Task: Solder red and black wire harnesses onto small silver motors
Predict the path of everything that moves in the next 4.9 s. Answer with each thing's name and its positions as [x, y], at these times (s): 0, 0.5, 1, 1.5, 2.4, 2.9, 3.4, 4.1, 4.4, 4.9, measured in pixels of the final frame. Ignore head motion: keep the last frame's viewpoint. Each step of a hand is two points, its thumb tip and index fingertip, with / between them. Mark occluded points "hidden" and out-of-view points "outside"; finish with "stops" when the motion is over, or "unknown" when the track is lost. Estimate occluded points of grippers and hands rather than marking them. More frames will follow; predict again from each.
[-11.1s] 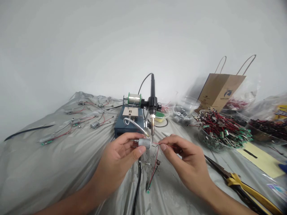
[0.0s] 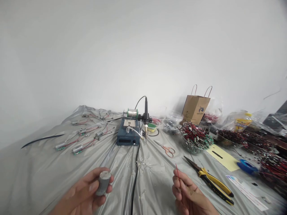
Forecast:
small silver motor: hidden hidden [104, 180] [136, 157] [139, 143] stops
red wire lead: [178, 171] [177, 170] [177, 170] [150, 153] [150, 143] stops

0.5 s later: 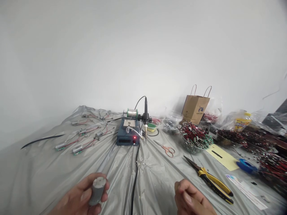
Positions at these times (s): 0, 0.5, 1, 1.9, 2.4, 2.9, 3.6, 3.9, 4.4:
small silver motor: hidden [104, 180] [136, 156] [139, 143] stops
red wire lead: [177, 170] [176, 169] [150, 152] [150, 142] stops

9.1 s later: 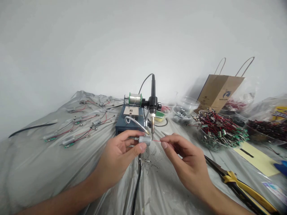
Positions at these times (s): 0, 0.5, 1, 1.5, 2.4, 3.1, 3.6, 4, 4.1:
small silver motor: [145, 141] [145, 140] [145, 140] [145, 140] [144, 141] [144, 143] [144, 146] stops
red wire lead: [158, 141] [157, 140] [157, 140] [157, 141] [157, 141] [157, 142] [156, 146] stops
left hand: [146, 142]/[145, 134] [146, 140]/[144, 133] [147, 140]/[144, 133] [147, 140]/[144, 132] [147, 142]/[144, 134] [146, 143]/[143, 137] [145, 145]/[143, 140] stops
right hand: [163, 143]/[160, 145] [162, 142]/[159, 143] [162, 142]/[159, 144] [162, 143]/[159, 144] [162, 143]/[159, 144] [161, 144]/[159, 146] [161, 147]/[159, 152] [161, 148]/[160, 155] [161, 149]/[160, 155]

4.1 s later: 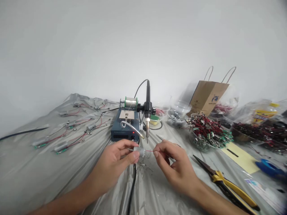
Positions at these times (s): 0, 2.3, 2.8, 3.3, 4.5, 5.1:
small silver motor: [139, 152] hidden hidden hidden [133, 155] [132, 154]
red wire lead: [151, 151] hidden hidden hidden [153, 164] [154, 163]
red and black wire harness with green board: hidden [220, 121] [169, 162] [174, 171] [160, 139] [160, 143]
right hand: [155, 154]/[155, 159] [225, 110]/[221, 109] [177, 155]/[176, 155] [190, 175]/[186, 177] [165, 129]/[163, 129] [170, 133]/[167, 133]

